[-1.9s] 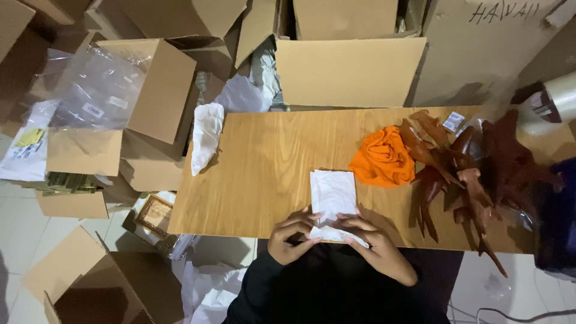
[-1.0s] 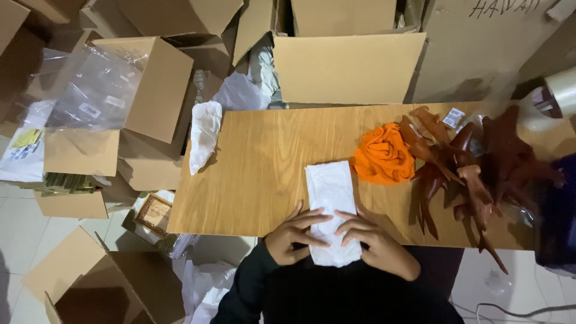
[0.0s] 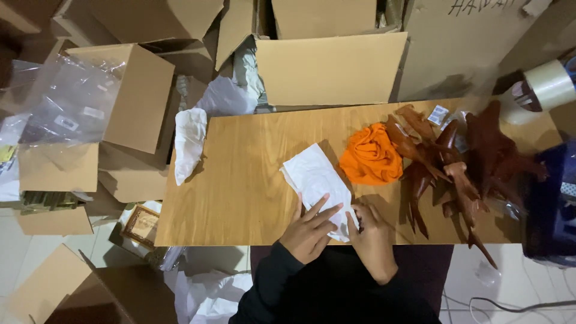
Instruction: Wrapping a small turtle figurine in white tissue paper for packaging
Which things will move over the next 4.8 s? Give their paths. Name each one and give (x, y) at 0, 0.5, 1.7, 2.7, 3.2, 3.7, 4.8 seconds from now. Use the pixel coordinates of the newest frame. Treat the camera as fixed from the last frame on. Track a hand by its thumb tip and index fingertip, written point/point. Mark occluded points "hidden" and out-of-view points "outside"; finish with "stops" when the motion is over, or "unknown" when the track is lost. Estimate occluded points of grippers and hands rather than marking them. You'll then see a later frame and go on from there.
left hand: (327, 233)/(331, 234) (331, 234)/(346, 209) (330, 236)/(345, 213) (329, 221)/(336, 220) (335, 234)/(335, 229) (333, 220)/(331, 222) (329, 215)/(325, 218)
right hand: (348, 214)/(352, 207) (350, 212)/(350, 205) (337, 234)/(339, 221) (344, 232)/(335, 224) (336, 237)/(341, 223) (337, 235)/(340, 217) (344, 211)/(345, 207)

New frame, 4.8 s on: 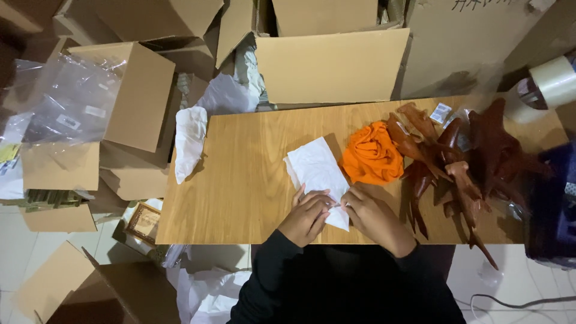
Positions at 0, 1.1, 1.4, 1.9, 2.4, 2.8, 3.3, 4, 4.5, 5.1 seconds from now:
right hand: (345, 210)/(346, 207) (337, 212)/(331, 213) (333, 214)/(330, 210) (335, 216)/(332, 214) (335, 211)/(332, 206) (328, 214)/(320, 203) (331, 211)/(329, 205) (334, 209)/(330, 206) (333, 214)/(328, 205) (336, 217)/(335, 211)

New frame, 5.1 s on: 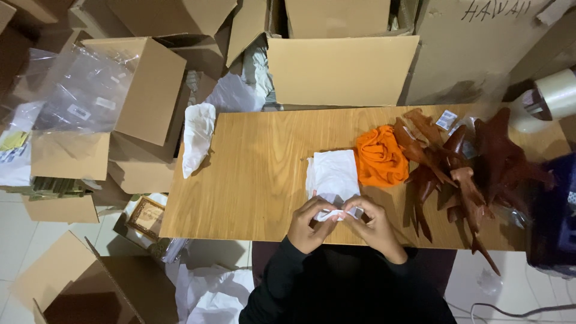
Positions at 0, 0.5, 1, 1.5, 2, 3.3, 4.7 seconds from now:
left hand: (336, 216)/(336, 211) (332, 218)/(309, 201) (332, 220)/(326, 206) (330, 220)/(331, 209) (334, 212)/(336, 212) stops

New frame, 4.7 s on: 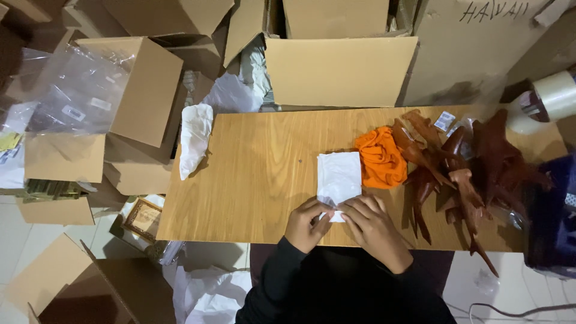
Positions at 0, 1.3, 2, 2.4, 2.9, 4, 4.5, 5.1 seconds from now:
left hand: (332, 213)/(334, 214) (335, 221)/(345, 216) (335, 221)/(342, 216) (335, 219)/(343, 215) (337, 216)/(333, 201) (339, 219)/(335, 202) (337, 221)/(340, 212) (341, 219)/(342, 214)
right hand: (343, 216)/(338, 204) (349, 221)/(343, 221) (349, 224)/(342, 219) (350, 221)/(352, 217) (351, 214)/(360, 216) (345, 226)/(352, 214) stops

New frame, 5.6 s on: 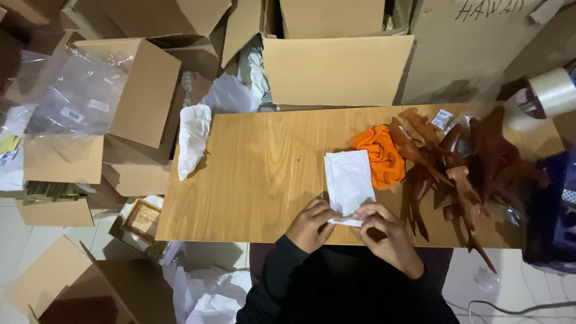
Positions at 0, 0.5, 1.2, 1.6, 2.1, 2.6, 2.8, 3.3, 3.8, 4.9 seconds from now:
white tissue paper parcel: (349, 187) (352, 190) (353, 192) (354, 192) (355, 192) (354, 193) (355, 193) (355, 198) stops
left hand: (337, 221)/(340, 216) (336, 220)/(340, 220) (335, 221)/(340, 222) (338, 222)/(341, 221) (339, 224)/(345, 219) (340, 223)/(350, 224) (340, 224)/(344, 227) (348, 242)/(346, 225) (339, 243)/(342, 239) (342, 239)/(347, 231)
right hand: (355, 229)/(365, 233) (357, 230)/(358, 225) (354, 234)/(353, 225) (354, 233)/(355, 225) (354, 236)/(347, 210) (353, 236)/(349, 226) (356, 231)/(347, 221) (353, 244)/(353, 233) (356, 250)/(351, 253) (356, 244)/(350, 230)

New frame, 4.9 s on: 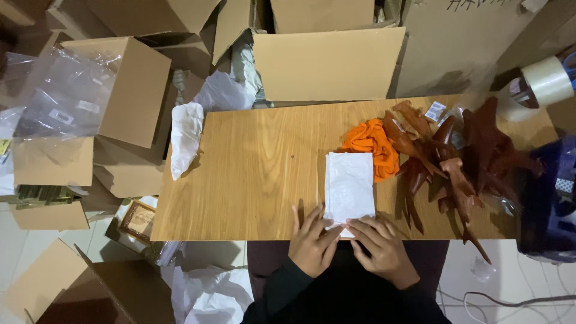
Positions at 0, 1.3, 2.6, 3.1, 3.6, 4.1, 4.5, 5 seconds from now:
white tissue paper parcel: (349, 194) (349, 195) (340, 195) (341, 197) (339, 196) (340, 196) (347, 202) (337, 193)
left hand: (337, 236)/(343, 227) (334, 223)/(340, 217) (336, 214)/(315, 187) (328, 216)/(324, 192) (329, 218)/(340, 208) (326, 220)/(338, 213) (336, 224)/(344, 221) (330, 210)/(334, 213)
right hand: (352, 240)/(346, 226) (354, 231)/(356, 219) (356, 215)/(363, 220) (346, 218)/(355, 221) (347, 216)/(358, 224) (420, 217)/(435, 207) (566, 245)/(572, 252) outside

